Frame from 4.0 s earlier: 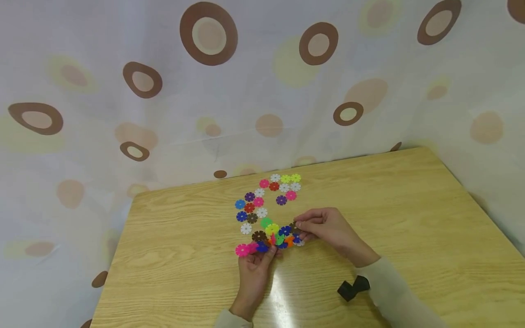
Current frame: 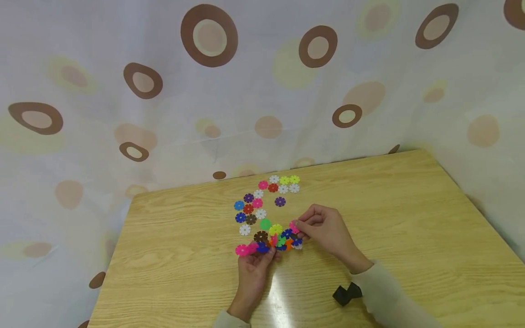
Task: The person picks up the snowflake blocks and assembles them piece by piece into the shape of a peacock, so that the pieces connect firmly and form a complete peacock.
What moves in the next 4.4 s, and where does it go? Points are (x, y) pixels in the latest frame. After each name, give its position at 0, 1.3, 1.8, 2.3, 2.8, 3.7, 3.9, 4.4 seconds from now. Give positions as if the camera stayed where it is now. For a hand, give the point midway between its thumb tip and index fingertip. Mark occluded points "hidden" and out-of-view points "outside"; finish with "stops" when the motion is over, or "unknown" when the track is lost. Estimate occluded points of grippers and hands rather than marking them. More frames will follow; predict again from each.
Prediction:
purple snowflake block: (280, 201) (280, 201) (290, 211) (297, 211) (287, 222) stops
right hand: (303, 222) (289, 202) (291, 211) (301, 205) (292, 215) stops

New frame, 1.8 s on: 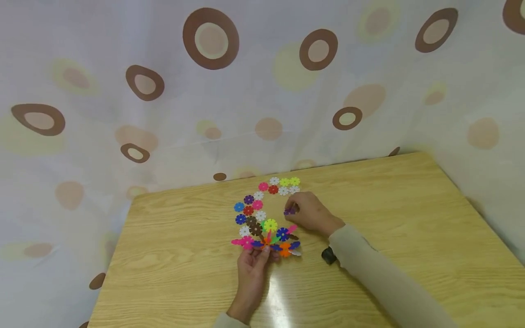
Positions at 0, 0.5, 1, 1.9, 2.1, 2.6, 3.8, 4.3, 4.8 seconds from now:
purple snowflake block: (290, 212) (298, 213) (287, 223) (289, 228) (288, 227) (286, 226) (284, 223) stops
right hand: (291, 213) (301, 207) (292, 217) (294, 222) (293, 222) (291, 220) (284, 243) (286, 240) (290, 210)

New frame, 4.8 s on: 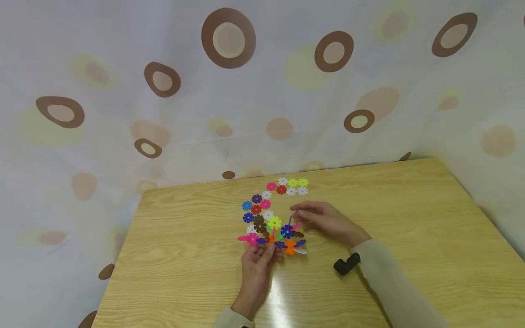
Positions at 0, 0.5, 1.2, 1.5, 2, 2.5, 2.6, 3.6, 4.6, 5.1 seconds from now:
multicolored snowflake block peacock assembly: (272, 237) (273, 237) (275, 237) (275, 238) (277, 239) (278, 240) (278, 241) (282, 246) (281, 244) (278, 242)
purple snowflake block: (290, 220) (292, 222) (293, 225) (294, 224) (297, 225) hidden hidden hidden (302, 231) hidden
green snowflake block: hidden hidden hidden hidden (294, 208) (292, 220) (292, 220) (295, 230) (296, 225) (293, 224)
left hand: (279, 243) (279, 243) (281, 245) (282, 244) (285, 244) (287, 245) (287, 245) (291, 250) (291, 247) (289, 245)
right hand: (298, 210) (285, 225) (295, 229) (295, 224) (300, 203) (299, 214) (298, 214) (300, 226) (293, 229) (293, 228)

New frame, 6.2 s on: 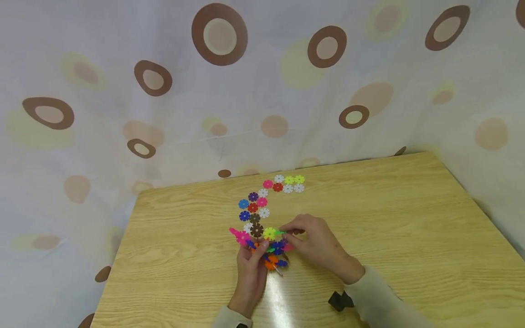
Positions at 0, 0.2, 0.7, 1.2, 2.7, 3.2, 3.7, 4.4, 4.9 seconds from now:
multicolored snowflake block peacock assembly: (266, 246) (264, 251) (265, 253) (265, 252) (272, 238) stops
pink snowflake block: (289, 247) (288, 251) (288, 256) (286, 254) (297, 231) stops
green snowflake block: (279, 233) (277, 240) (275, 242) (273, 241) (285, 222) (288, 223) (289, 224) stops
white snowflake block: (299, 188) (299, 188) (299, 188) (299, 188) (299, 188) (301, 191) (307, 197) (288, 212) (285, 218)
right hand: (287, 232) (286, 235) (285, 239) (283, 238) (298, 203) (303, 192) (308, 197) (294, 208) (290, 214)

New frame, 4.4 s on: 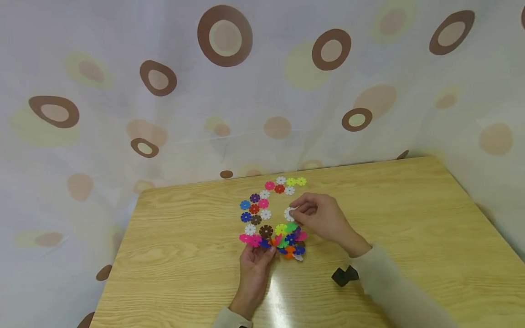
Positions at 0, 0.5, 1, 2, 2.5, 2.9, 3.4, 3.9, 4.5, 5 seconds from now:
white snowflake block: (290, 214) (287, 220) (286, 223) (287, 222) (286, 225) (285, 224) (284, 224) (281, 218) stops
white snowflake block: (290, 190) (290, 190) (290, 190) (290, 190) (290, 190) (290, 190) (290, 190) (290, 190) (289, 193) (294, 204)
right hand: (296, 210) (292, 216) (290, 219) (290, 217) (290, 220) (290, 221) (289, 221) (295, 198) (294, 194) (296, 202)

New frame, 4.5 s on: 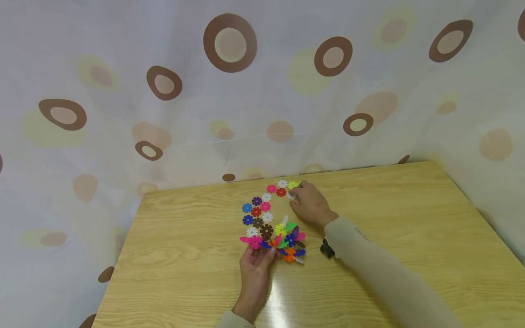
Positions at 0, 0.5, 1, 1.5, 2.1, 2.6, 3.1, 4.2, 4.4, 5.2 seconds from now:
white snowflake block: (290, 196) (295, 207) (294, 205) (282, 217) stops
right hand: (295, 197) (298, 205) (300, 202) (286, 212) (284, 216) (281, 218) (283, 223) stops

